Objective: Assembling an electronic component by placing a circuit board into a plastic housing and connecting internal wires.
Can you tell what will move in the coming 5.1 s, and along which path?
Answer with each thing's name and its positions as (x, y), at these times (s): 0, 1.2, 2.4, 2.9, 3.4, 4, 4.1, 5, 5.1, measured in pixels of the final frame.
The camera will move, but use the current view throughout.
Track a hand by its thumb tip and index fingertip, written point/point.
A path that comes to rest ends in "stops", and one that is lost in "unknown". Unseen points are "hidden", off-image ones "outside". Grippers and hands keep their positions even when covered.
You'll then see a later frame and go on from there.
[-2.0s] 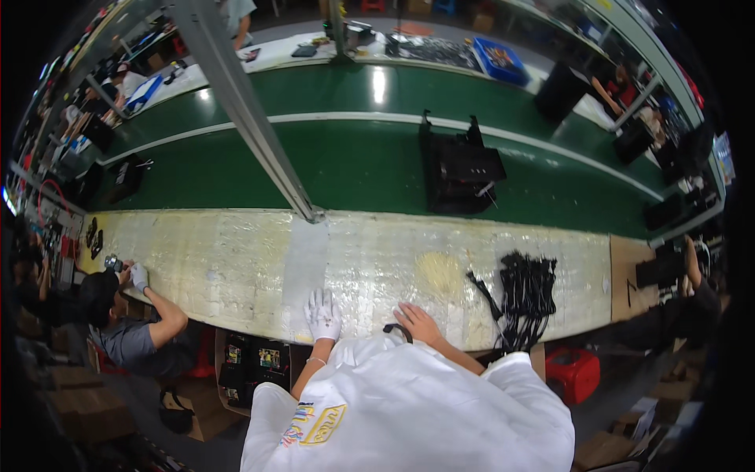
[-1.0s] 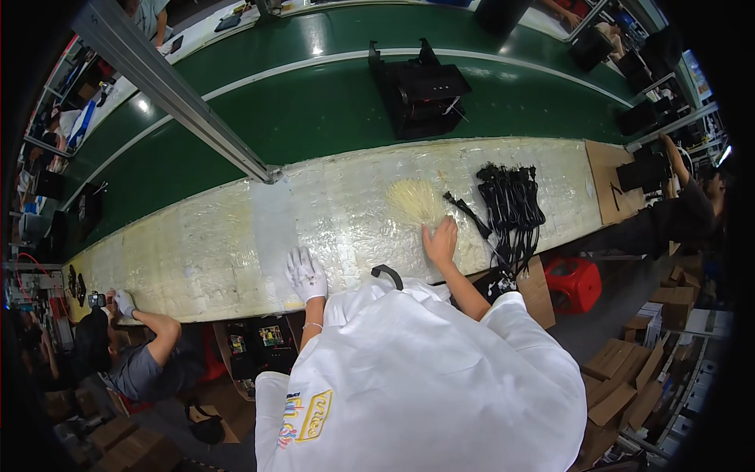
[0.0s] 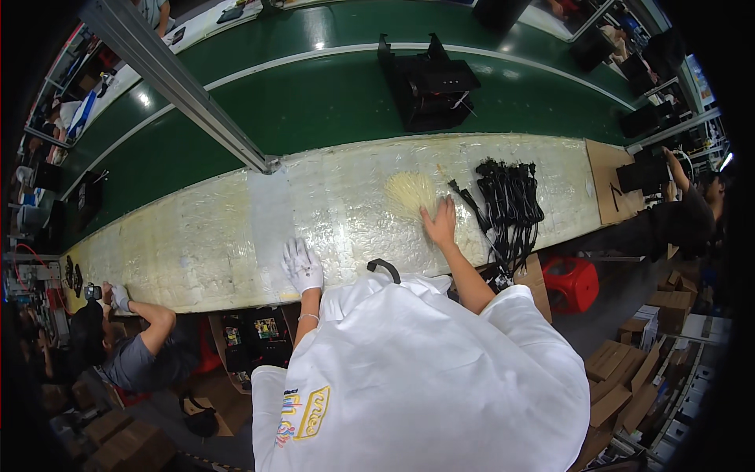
right hand: (421, 210)/(442, 197) (382, 238)/(378, 221) (377, 251)/(371, 236) (378, 251)/(372, 236) unknown

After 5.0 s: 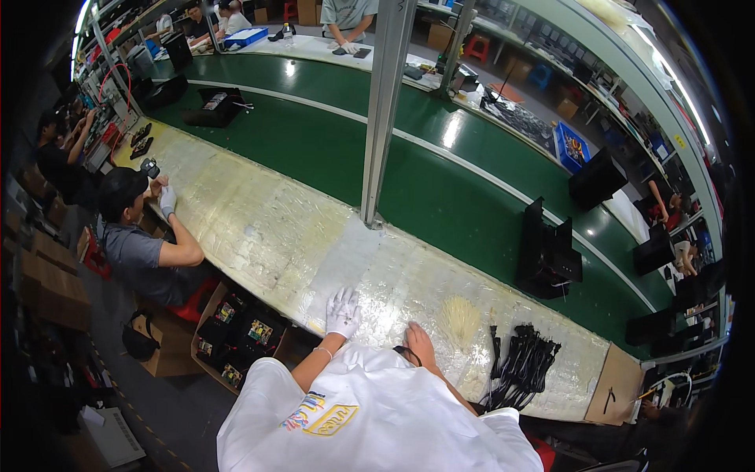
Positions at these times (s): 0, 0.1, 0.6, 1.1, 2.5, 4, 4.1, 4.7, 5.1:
red plastic stool with cardboard seat: hidden hidden hidden hidden (314, 415) (312, 401) (313, 398) (326, 385) (326, 385)
left hand: (358, 309)/(356, 293) (358, 309)/(355, 293) (358, 310)/(356, 293) (345, 313)/(342, 297) (346, 424)/(350, 428) (327, 419)/(316, 420) (315, 416)/(306, 417) (295, 374)/(284, 373) (331, 377)/(320, 371)

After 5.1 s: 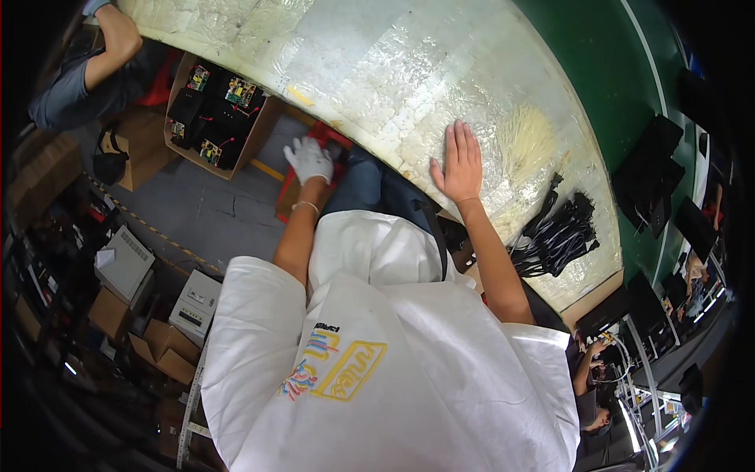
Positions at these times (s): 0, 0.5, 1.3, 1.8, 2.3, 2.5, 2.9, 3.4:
left hand: (328, 151)/(314, 141) (263, 103)/(277, 99) (311, 81)/(315, 91) (313, 84)/(322, 94) (312, 91)/(323, 98) (309, 92)/(320, 99) stops

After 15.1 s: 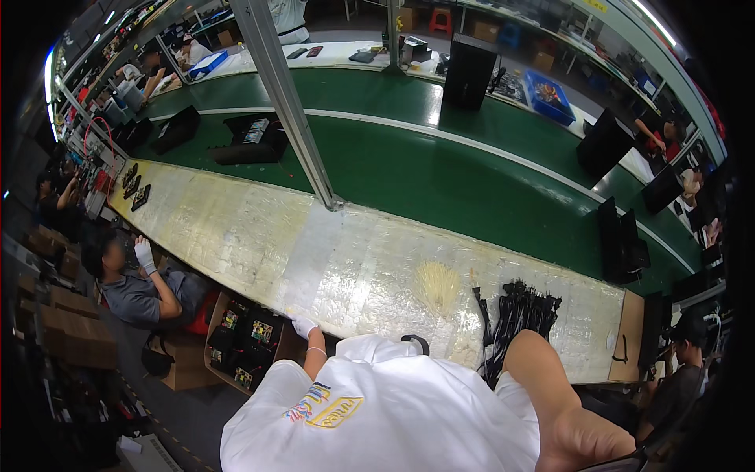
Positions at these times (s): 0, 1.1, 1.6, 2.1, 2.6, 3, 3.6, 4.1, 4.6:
right hand: outside outside outside outside (579, 197)/(540, 240) (586, 211)/(545, 256) (616, 247)/(562, 296) outside outside

